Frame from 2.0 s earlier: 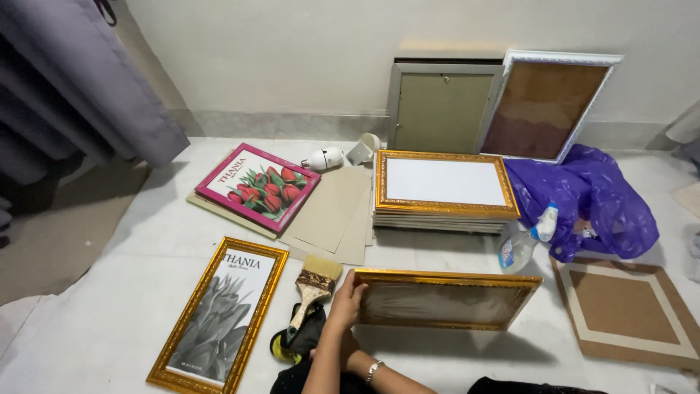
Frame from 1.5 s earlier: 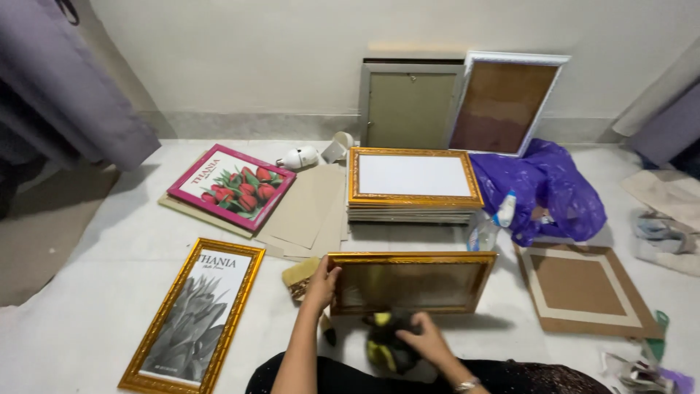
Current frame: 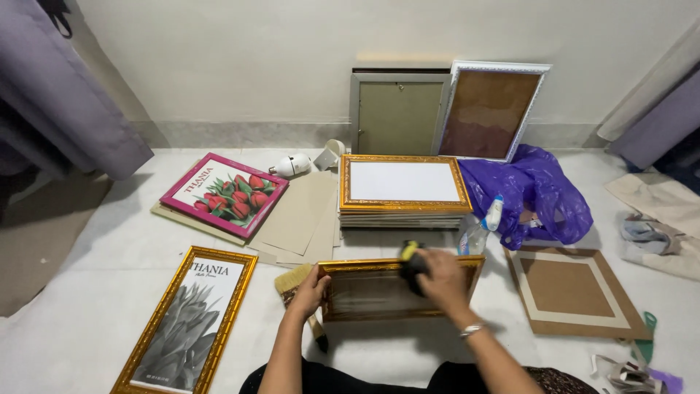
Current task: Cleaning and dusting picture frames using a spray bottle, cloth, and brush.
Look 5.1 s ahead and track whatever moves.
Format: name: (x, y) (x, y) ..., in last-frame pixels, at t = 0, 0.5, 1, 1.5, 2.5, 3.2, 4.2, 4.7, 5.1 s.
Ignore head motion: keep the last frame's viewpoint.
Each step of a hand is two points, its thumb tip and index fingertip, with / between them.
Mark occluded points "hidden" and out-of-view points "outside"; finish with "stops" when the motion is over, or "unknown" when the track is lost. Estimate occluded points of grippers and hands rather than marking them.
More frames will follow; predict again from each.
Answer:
black and yellow cloth: (413, 268) (363, 270) (452, 269) (454, 268) (505, 266) (469, 286) (332, 271) (472, 268) (460, 304)
wide paintbrush: (296, 291) (296, 291) (296, 291) (303, 297) (281, 295) stops
left hand: (331, 277)/(323, 262) (329, 277)/(322, 261) (330, 277)/(323, 264) (324, 337)/(310, 305) (325, 273)/(323, 271) (314, 270)/(327, 267) (306, 268)/(320, 266) (304, 270)/(318, 266) (318, 287)/(320, 287)
right hand: (420, 274)/(418, 251) (375, 283)/(358, 256) (450, 276)/(452, 248) (452, 281)/(453, 253) (498, 261)/(520, 241) (472, 296)/(470, 287) (324, 280)/(318, 257) (483, 289)/(480, 257) (462, 310)/(462, 298)

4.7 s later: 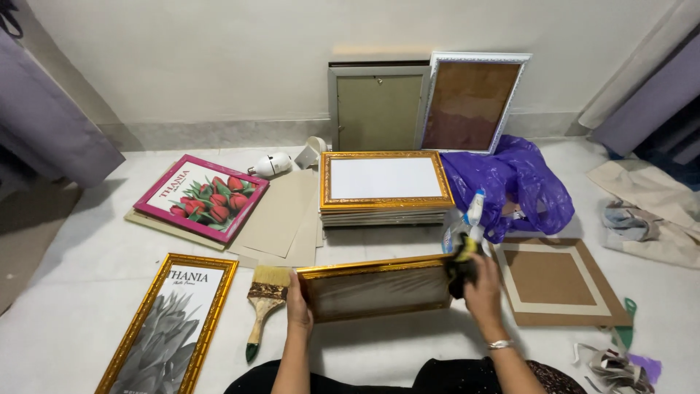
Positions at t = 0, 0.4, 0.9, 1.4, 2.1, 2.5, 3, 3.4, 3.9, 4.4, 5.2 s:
gold frame with wooden backing: (377, 289) (383, 287) (381, 303) (378, 304) (384, 305) (378, 305) (381, 303) stops
black and yellow cloth: (460, 266) (450, 300) (455, 302) (457, 298) (353, 333) (452, 291) (334, 296) (419, 284) (400, 271) (315, 316) (325, 321)
left hand: (290, 275)/(306, 269) (306, 290)/(309, 289) (312, 317)/(318, 306) (306, 317)/(325, 315) (305, 319)/(322, 315) (300, 316)/(310, 304) (305, 319)/(311, 304) (308, 315)/(313, 301) (303, 317)/(315, 301) (293, 313)/(317, 302) (285, 319)/(319, 300)
right hand: (472, 284)/(468, 253) (453, 305)/(452, 294) (456, 301)/(457, 297) (463, 306)/(477, 292) (369, 352)/(347, 325) (453, 289)/(483, 275) (329, 312)/(321, 299) (407, 294)/(406, 275) (397, 272)/(395, 266) (312, 343)/(303, 318) (323, 345)/(315, 322)

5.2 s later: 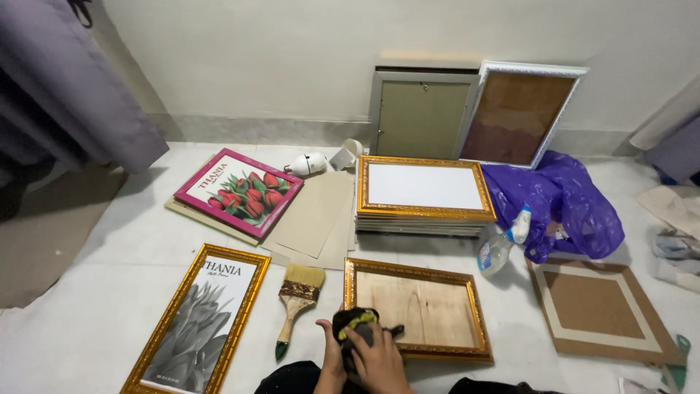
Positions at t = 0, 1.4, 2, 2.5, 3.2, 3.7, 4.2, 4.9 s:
black and yellow cloth: (358, 328) (480, 319) (374, 329) (434, 305) (478, 301) (356, 328) (441, 317) (475, 298)
left hand: (317, 322)/(350, 306) (336, 318)/(350, 302) (325, 319)/(347, 305) (341, 315)/(349, 302) (343, 317)/(352, 302) (328, 319)/(348, 304) (338, 316)/(346, 304) (339, 319)/(349, 304)
right hand: (354, 352)/(347, 328) (473, 323)/(475, 306) (375, 351)/(365, 331) (426, 297)/(440, 308) (474, 304)/(478, 289) (361, 356)/(345, 334) (428, 335)/(431, 310) (470, 313)/(473, 291)

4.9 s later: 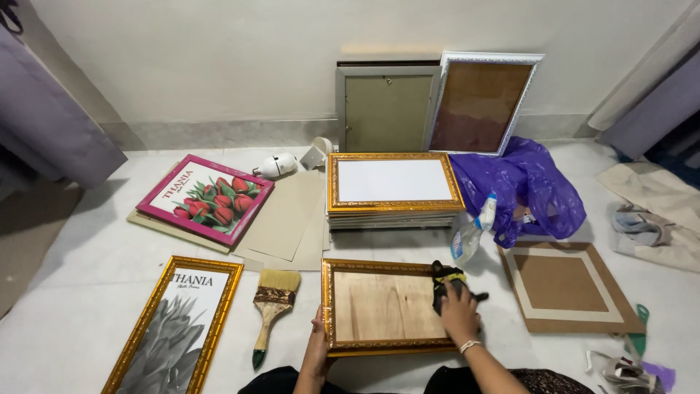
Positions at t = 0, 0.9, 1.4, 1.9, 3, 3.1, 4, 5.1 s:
black and yellow cloth: (448, 285) (335, 306) (418, 267) (337, 293) (453, 329) (454, 320) (368, 311) (502, 312)
left hand: (313, 318)/(325, 302) (301, 322)/(331, 310) (326, 318)/(322, 303) (314, 318)/(325, 313) (310, 317)/(315, 306) (312, 317)/(317, 304) (308, 316)/(319, 304) (306, 328)/(326, 318)
right hand: (444, 299)/(446, 277) (325, 323)/(316, 301) (414, 276)/(416, 257) (333, 318)/(326, 294) (445, 345)/(448, 324) (445, 330)/(454, 313) (378, 336)/(364, 322) (482, 295)/(473, 303)

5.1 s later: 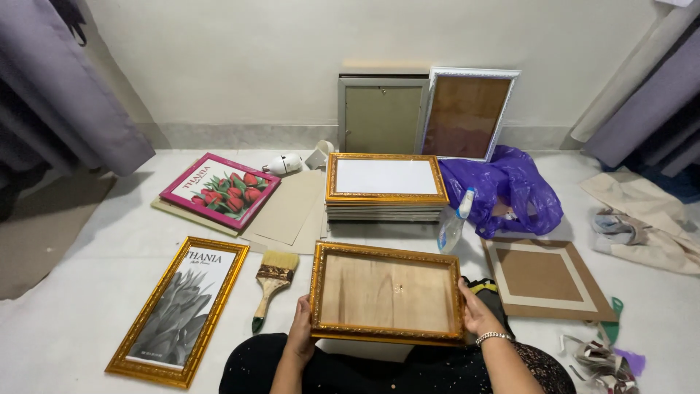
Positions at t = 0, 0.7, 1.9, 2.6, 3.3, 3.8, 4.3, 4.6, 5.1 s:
gold frame with wooden backing: (386, 293) (397, 290) (389, 298) (384, 272) (386, 160) (379, 150) (346, 154) stops
left hand: (300, 299)/(318, 295) (313, 304)/(320, 301) (306, 325)/(315, 325) (308, 315)/(304, 295) (332, 190)/(324, 177) (332, 182)/(313, 167) (319, 284)/(307, 261) (277, 275)/(261, 256) (178, 346)/(133, 369)
right hand: (461, 279)/(455, 290) (484, 271)/(466, 272) (475, 283)/(457, 278) (461, 289)/(464, 285) (436, 186)/(453, 182) (418, 201)/(432, 180) (396, 308)/(397, 310) (368, 311)/(367, 293) (264, 280)/(259, 278)

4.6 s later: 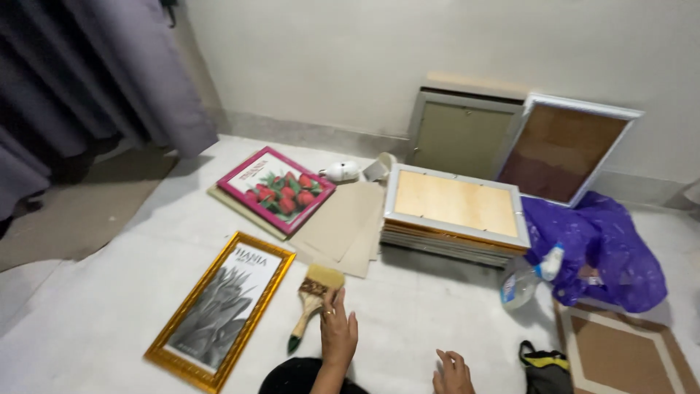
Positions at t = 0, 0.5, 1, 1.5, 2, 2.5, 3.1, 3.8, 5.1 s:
wide paintbrush: (314, 297) (314, 297) (314, 297) (314, 297) (314, 297) (314, 297) (314, 297) (355, 319) outside
gold frame with gray tulip print: (223, 309) (223, 309) (260, 316) (270, 311) (328, 316) (465, 348) (463, 360) (462, 360) (489, 378)
left hand: (353, 316)/(341, 290) (239, 358)/(195, 369) (263, 374)/(208, 383) (263, 379)/(205, 391) (273, 385)/(240, 360) (391, 352)/(393, 343) (393, 364)/(393, 355) (368, 357)/(361, 331) outside
right hand: (435, 374)/(438, 352) (337, 315)/(332, 310) (303, 274)/(313, 251) (314, 256)/(315, 265) (399, 326)/(392, 336) outside outside outside outside

